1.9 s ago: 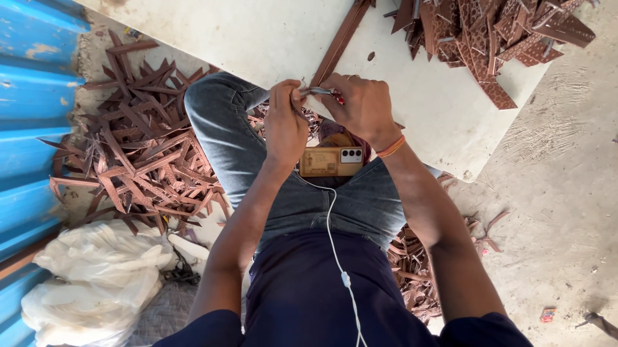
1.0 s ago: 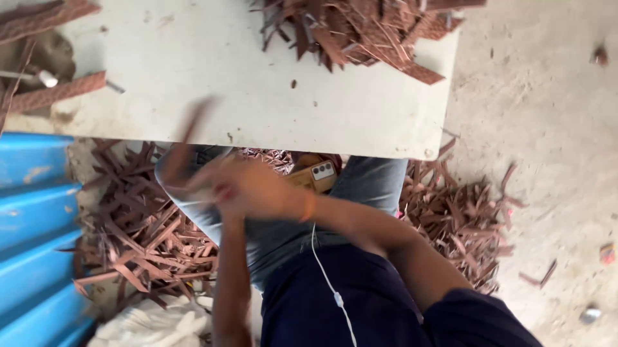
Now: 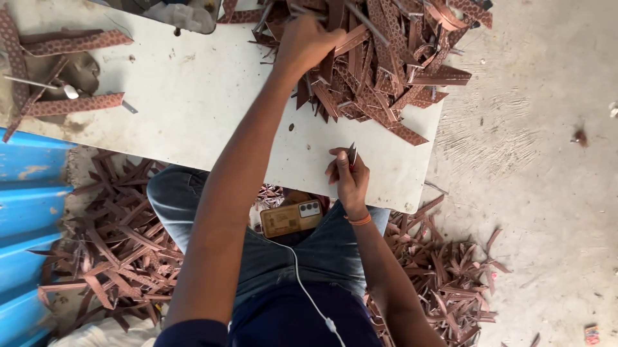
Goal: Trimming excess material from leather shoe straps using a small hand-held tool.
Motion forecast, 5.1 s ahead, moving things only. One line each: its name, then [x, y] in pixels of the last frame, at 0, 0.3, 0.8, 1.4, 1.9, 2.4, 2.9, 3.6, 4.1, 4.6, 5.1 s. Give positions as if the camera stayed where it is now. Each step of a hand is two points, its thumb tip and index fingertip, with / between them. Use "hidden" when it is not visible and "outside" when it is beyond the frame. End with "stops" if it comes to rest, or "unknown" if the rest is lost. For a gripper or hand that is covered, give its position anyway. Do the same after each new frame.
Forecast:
small red-handled thread snips: [352, 155] [352, 157] [353, 155] [350, 164] [289, 156] [365, 152] [419, 187] [297, 149] [273, 173] [276, 175] [285, 187]
brown V-shaped leather strap: [336, 13] [336, 13] [329, 38] [197, 188] [153, 200] [168, 185] [178, 183] [163, 190] [160, 199] [146, 213] [132, 210]
left hand: [341, 35]/[320, 50] [308, 74]/[303, 85] [333, 15]/[330, 16] [235, 168]/[250, 164] [250, 164]/[246, 151] [259, 167]/[248, 148] [256, 166]/[247, 149] [255, 168]/[251, 158] [237, 157]/[242, 157] [106, 221]/[126, 215] [193, 212]/[197, 213]
right hand: [343, 151]/[332, 153] [342, 151]/[331, 153] [344, 150]/[333, 151] [343, 162]/[332, 162] [273, 152]/[272, 144] [348, 154]/[341, 155] [405, 175]/[408, 164] [282, 152]/[286, 147] [262, 178]/[268, 164] [266, 177]/[272, 165] [271, 185]/[270, 176]

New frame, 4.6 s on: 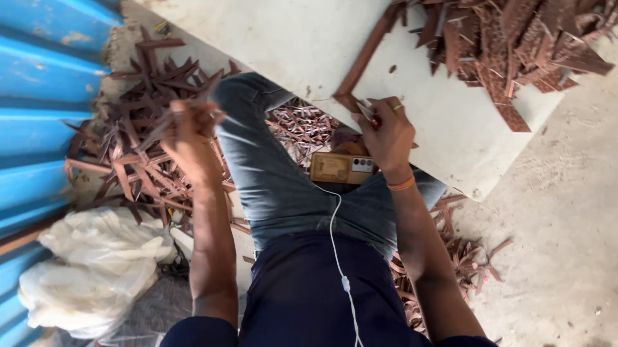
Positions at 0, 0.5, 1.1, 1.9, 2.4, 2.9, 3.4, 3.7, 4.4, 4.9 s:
small red-handled thread snips: [369, 115] [378, 131] [373, 122] [371, 121] [364, 124] [362, 120] [450, 118] [448, 117] [448, 112] [409, 126]
brown V-shaped leather strap: [344, 94] [335, 90] [339, 90] [343, 106] [330, 80] hidden hidden hidden hidden hidden
brown V-shaped leather strap: hidden hidden hidden hidden hidden hidden hidden outside [373, 38] [349, 74]
left hand: [183, 104]/[203, 104] [265, 127]/[265, 129] [322, 95]/[313, 95] [272, 95]/[280, 105] [279, 146]/[273, 138] [322, 153]/[316, 145] outside outside [389, 77]/[385, 86] [339, 87]/[338, 74]
right hand: [356, 114]/[369, 103] [363, 124]/[366, 114] [361, 119]/[370, 106] [362, 117]/[372, 106] [362, 122]/[354, 107] [362, 130]/[354, 100] [445, 105]/[426, 99] [442, 106]/[425, 100] [438, 103]/[422, 101] [393, 125]/[405, 114]

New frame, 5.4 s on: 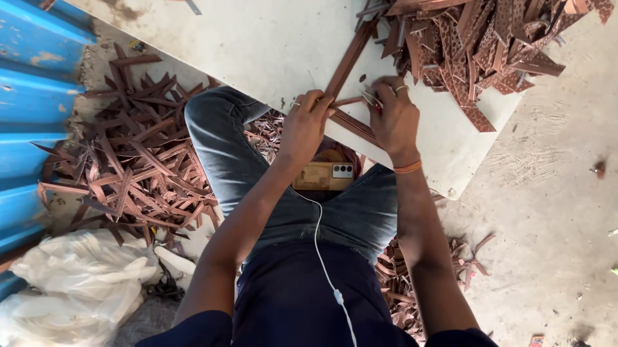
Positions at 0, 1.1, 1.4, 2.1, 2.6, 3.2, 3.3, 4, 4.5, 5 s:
small red-handled thread snips: [373, 100] [349, 115] [345, 113] [347, 116] [347, 111] [352, 119] [349, 118] [344, 111] [346, 115] [347, 117]
left hand: [335, 113]/[330, 99] [332, 104]/[328, 105] [334, 103]/[327, 104] [329, 99]/[328, 101] [331, 100]/[328, 102] [324, 102]/[324, 102] [325, 104]/[325, 103] [324, 110]/[324, 104] [320, 106]/[319, 102] [323, 103]/[320, 103]
right hand: [368, 100]/[374, 92] [352, 118]/[354, 101] [346, 117]/[346, 106] [349, 117]/[350, 109] [350, 116]/[351, 108] [349, 118]/[352, 111] [349, 118]/[352, 112] [343, 112]/[348, 107] [345, 117]/[347, 110] [343, 120]/[349, 115]

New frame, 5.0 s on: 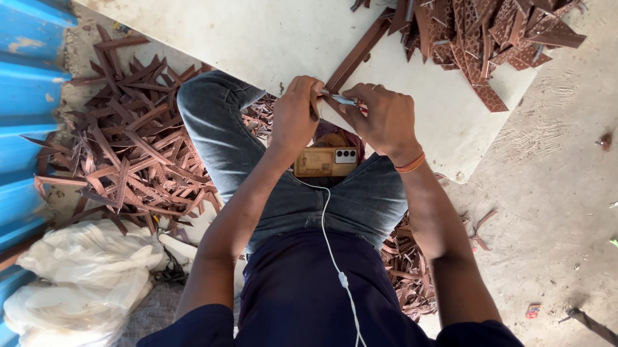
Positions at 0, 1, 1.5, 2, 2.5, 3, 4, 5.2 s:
small red-handled thread snips: [345, 100] [340, 93] [339, 99] [336, 95] [335, 96] [331, 99] [330, 131] [420, 114]
brown V-shaped leather strap: [329, 92] [328, 89] [327, 90] [326, 88] [327, 90] [326, 90] hidden [134, 150]
left hand: [319, 86]/[316, 87] [310, 87]/[315, 84] [312, 94]/[313, 86] [311, 82]/[307, 87] [298, 83]/[306, 92] [299, 85]/[303, 91] [290, 155]/[286, 147] [317, 102]/[327, 96]
right hand: [341, 104]/[347, 98] [343, 95]/[345, 90] [336, 103]/[344, 97] [336, 99]/[346, 96] [331, 95]/[344, 96] [327, 104]/[334, 98] [324, 137]/[310, 112] [422, 106]/[394, 101]

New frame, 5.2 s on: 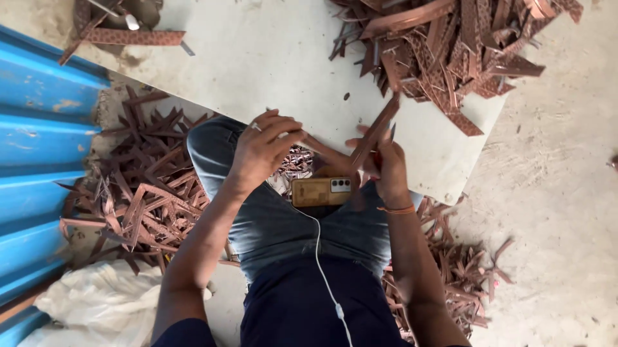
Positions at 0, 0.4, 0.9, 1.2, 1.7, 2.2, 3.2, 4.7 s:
small red-handled thread snips: [388, 138] [387, 152] [352, 170] [334, 111] [346, 110] [331, 126] [322, 131] [315, 123]
brown V-shaped leather strap: [353, 164] [331, 144] [298, 126] [309, 127] [303, 121] stops
left hand: [292, 136]/[299, 130] [303, 118]/[300, 111] [299, 128]/[298, 117] [306, 134]/[308, 126] [307, 129]/[305, 114] [305, 130]/[303, 120] [302, 119]/[299, 119] [297, 128]/[298, 123]
right hand: [388, 131]/[364, 129] [364, 143]/[361, 131] [331, 167]/[326, 162] [322, 116]/[327, 102] [325, 112]/[329, 108] [307, 127]/[306, 124] [322, 133]/[321, 123] [315, 124]/[315, 120]

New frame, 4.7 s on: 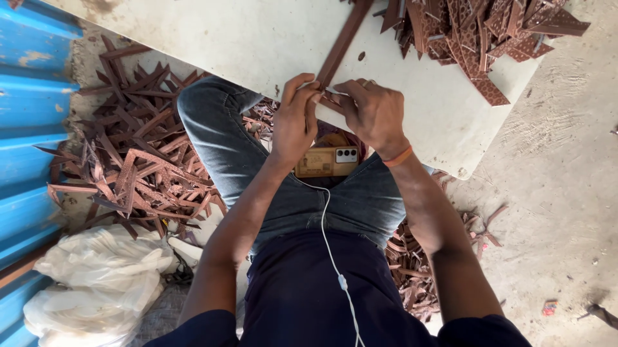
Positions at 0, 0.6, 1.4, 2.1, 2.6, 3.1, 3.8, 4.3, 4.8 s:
left hand: [316, 97]/[317, 92] [318, 89]/[318, 90] [314, 92]/[318, 87] [307, 85]/[314, 83] [309, 97]/[315, 96] [304, 102]/[308, 90] [306, 98]/[306, 95] [298, 98]/[304, 98] [291, 100]/[300, 99]

